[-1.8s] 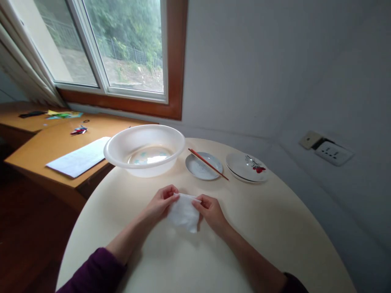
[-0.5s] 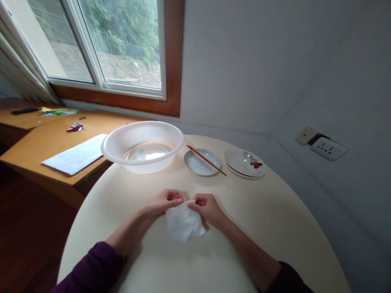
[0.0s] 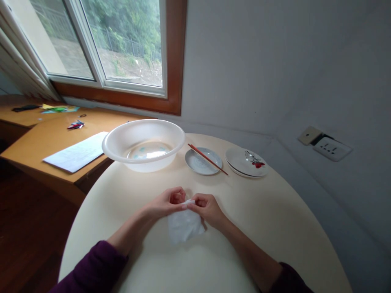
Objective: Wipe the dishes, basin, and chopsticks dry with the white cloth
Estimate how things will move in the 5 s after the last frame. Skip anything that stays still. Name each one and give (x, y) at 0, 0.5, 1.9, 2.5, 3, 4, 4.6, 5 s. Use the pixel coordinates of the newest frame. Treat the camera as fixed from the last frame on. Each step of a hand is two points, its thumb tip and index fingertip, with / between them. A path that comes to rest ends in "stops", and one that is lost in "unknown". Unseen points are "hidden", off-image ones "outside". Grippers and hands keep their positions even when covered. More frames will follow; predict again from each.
white cloth: (185, 224) (184, 217) (181, 205) (180, 203) (180, 202) (182, 198) stops
left hand: (189, 206)/(182, 203) (187, 198)/(179, 200) (181, 188)/(176, 191) (181, 187)/(176, 191) (180, 186)/(175, 190) (178, 183)/(173, 189) (179, 185)/(174, 187) (179, 184)/(174, 180)
right hand: (186, 205)/(190, 207) (187, 207)/(186, 206) (184, 221)/(182, 215) (184, 232)/(179, 223) (184, 236)/(178, 224) (187, 208)/(195, 215) (191, 199)/(201, 200) (192, 196)/(202, 198)

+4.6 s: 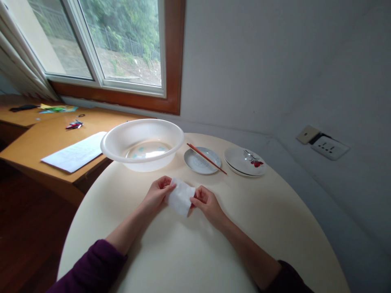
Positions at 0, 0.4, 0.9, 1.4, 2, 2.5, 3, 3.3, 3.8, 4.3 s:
white cloth: (181, 197) (179, 198) (180, 199) (183, 199) (184, 198) (173, 184) stops
pair of red-brown chopsticks: (206, 159) (206, 159) (206, 159) (206, 159) (206, 159) (206, 159) (203, 156) (204, 155) (261, 206) (263, 207)
left hand: (177, 184)/(173, 186) (177, 183)/(172, 180) (178, 183)/(172, 178) (183, 194)/(186, 196) (182, 192)/(185, 194) (167, 178)/(173, 174) stops
right hand: (189, 198)/(199, 199) (191, 195)/(200, 197) (190, 198)/(199, 196) (192, 196)/(201, 193) (192, 197)/(200, 193) (202, 183)/(202, 184) (196, 156)/(198, 154) (196, 156)/(199, 155) (260, 205)/(253, 201) (260, 204)/(256, 200)

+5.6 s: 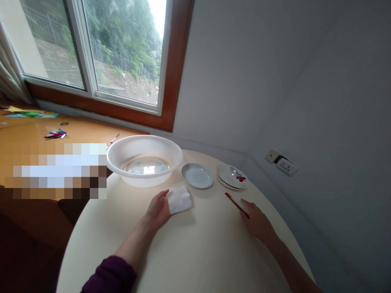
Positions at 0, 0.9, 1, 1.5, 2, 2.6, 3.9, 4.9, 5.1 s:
white cloth: (180, 199) (200, 197) (217, 178) (198, 177) (198, 190) (183, 236) (197, 215) (191, 230) (186, 220)
pair of red-brown chopsticks: (249, 218) (256, 226) stops
pale blue patterned dish: (197, 176) (197, 176) (197, 176) (198, 176) (198, 188) (192, 232) (192, 233) (193, 229) (194, 229)
left hand: (171, 191)/(178, 189) (176, 191)/(181, 192) (175, 190)/(180, 192) (173, 188)/(178, 190) (171, 189)/(171, 188) (180, 201)/(181, 204) (178, 201)/(182, 206) stops
right hand: (242, 210)/(239, 200) (209, 193)/(203, 191) (222, 178)/(217, 174) (196, 190)/(194, 181) (197, 204)/(194, 205) (202, 245)/(185, 245) (201, 222)/(197, 223) (191, 224)/(186, 225) (185, 237)/(179, 220)

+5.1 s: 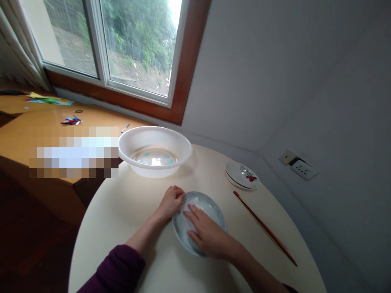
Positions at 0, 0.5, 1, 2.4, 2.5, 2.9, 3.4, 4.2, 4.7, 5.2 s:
white cloth: (192, 214) (186, 219) (211, 218) (203, 229) (195, 226) (193, 228) (195, 223) (209, 214) (187, 198) (215, 206)
pale blue patterned dish: (199, 224) (198, 223) (198, 224) (207, 214) (206, 215) (200, 213) (200, 209) (203, 204) (200, 207) (198, 207)
left hand: (183, 193)/(188, 198) (183, 193)/(187, 198) (184, 193)/(187, 199) (185, 197)/(187, 201) (183, 198)/(186, 201) (181, 193)/(182, 195) (179, 194)/(181, 192) (183, 192)/(182, 192) (179, 187)/(180, 194) (180, 189)/(183, 190)
right hand: (191, 230)/(185, 213) (182, 237)/(176, 215) (208, 231)/(204, 216) (214, 252)/(195, 231) (202, 249)/(186, 226) (203, 245)/(184, 232) (202, 238)/(186, 229) (208, 228)/(200, 225) (181, 209)/(173, 204) (211, 217)/(207, 209)

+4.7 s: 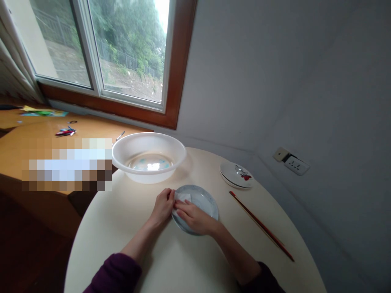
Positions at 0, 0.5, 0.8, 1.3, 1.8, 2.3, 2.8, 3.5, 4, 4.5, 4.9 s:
white cloth: (183, 202) (211, 208) (213, 220) (215, 222) (216, 211) (204, 185) (207, 191) (193, 223) (172, 219) (168, 211) (178, 201)
pale blue patterned dish: (195, 210) (195, 209) (196, 211) (196, 208) (198, 205) (186, 197) (186, 199) (185, 205) (186, 204) (189, 206) (189, 207)
left hand: (175, 191)/(176, 198) (176, 193)/(179, 193) (177, 195)/(180, 190) (200, 232)/(205, 220) (203, 225)/(210, 220) (184, 201)/(179, 214) (171, 189)/(175, 193) (165, 196)/(169, 194) (166, 195)/(171, 193) (166, 193)/(167, 199) (171, 192)/(177, 189)
right hand: (177, 213)/(169, 208) (207, 219)/(203, 211) (215, 231)/(209, 228) (215, 231)/(216, 231) (215, 217)/(214, 213) (201, 189)/(201, 173) (203, 191)/(203, 180) (194, 237)/(192, 213) (173, 227)/(167, 210) (164, 214)/(158, 205) (180, 203)/(169, 192)

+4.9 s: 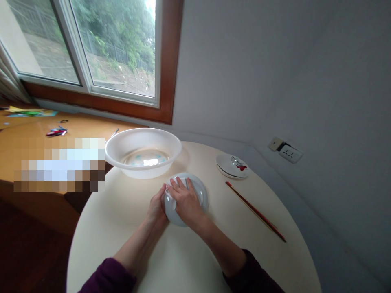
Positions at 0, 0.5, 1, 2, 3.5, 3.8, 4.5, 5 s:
white cloth: (175, 194) (179, 196) (185, 223) (167, 199) (216, 217) (212, 227) (204, 248) (209, 241)
pale blue patterned dish: (186, 199) (185, 199) (186, 199) hidden (184, 196) (187, 197) (177, 221) (178, 221)
right hand: (177, 195)/(165, 185) (187, 201)/(178, 185) (189, 227)/(177, 214) (166, 211)/(157, 194) (216, 205)/(211, 200) (205, 212)/(202, 210) (200, 238)/(197, 242) (207, 233)/(202, 234)

